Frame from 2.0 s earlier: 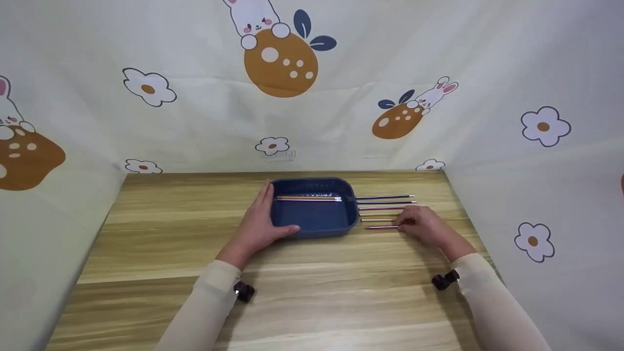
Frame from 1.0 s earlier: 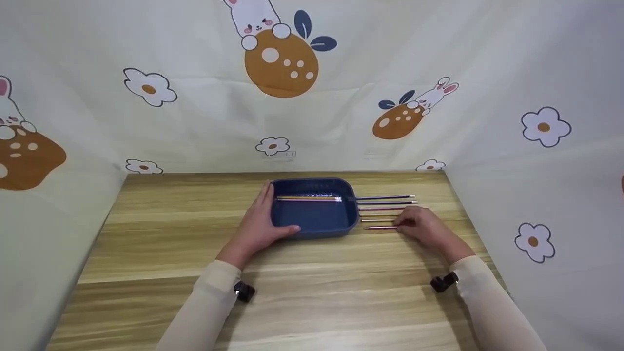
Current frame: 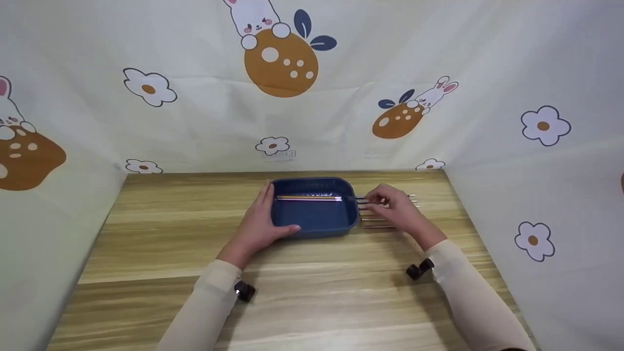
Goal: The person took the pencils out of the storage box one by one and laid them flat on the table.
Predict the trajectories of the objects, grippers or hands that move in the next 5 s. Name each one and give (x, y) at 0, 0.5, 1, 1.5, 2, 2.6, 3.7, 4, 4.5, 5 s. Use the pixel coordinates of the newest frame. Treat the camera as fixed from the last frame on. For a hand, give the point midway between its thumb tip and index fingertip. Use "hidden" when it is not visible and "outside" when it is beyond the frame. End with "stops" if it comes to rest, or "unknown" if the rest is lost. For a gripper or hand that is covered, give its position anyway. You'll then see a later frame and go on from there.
pink striped pencil: (309, 200) (309, 200) (309, 200) (308, 201) (308, 202) (307, 206) (307, 205) (311, 204) (323, 204) (335, 207)
right hand: (362, 206) (327, 200) (312, 204) (308, 205) (308, 207) (308, 208) (309, 207) (314, 207) (328, 207) (340, 210)

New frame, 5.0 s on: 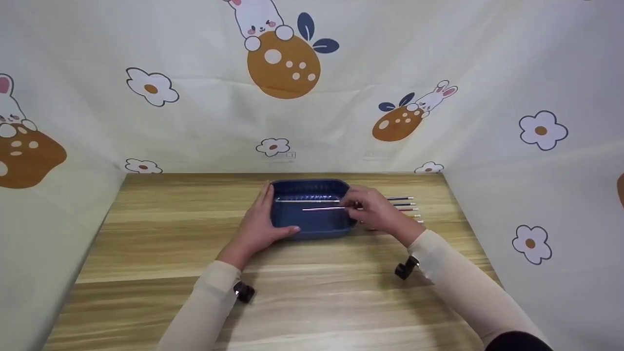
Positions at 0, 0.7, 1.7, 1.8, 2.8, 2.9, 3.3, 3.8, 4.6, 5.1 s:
pink striped pencil: (334, 209) (357, 211) (389, 218) (391, 220) (398, 228) (398, 229) (397, 233) stops
right hand: (340, 212) (361, 215) (391, 222) (392, 222) (399, 230) (398, 232) (397, 236) stops

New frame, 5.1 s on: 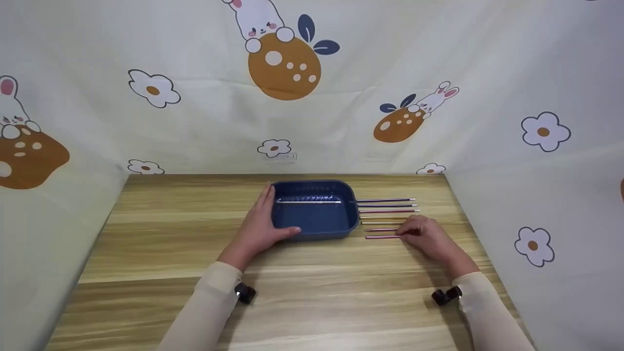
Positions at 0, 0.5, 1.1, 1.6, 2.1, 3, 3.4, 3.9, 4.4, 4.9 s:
right hand: (394, 239) (389, 227) (361, 205) (332, 201) (313, 202) (307, 206) stops

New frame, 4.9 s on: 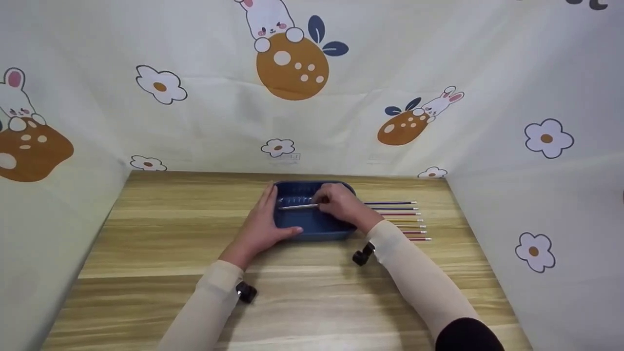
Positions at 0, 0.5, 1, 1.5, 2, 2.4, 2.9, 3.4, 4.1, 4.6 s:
yellow pencil: (312, 206) (319, 204) (338, 209) (357, 213) (372, 216) (384, 219) (396, 227) (401, 234) (401, 241) (400, 245)
right hand: (312, 207) (323, 207) (342, 212) (360, 217) (375, 219) (387, 223) (398, 231) (402, 238) (401, 244) (398, 247)

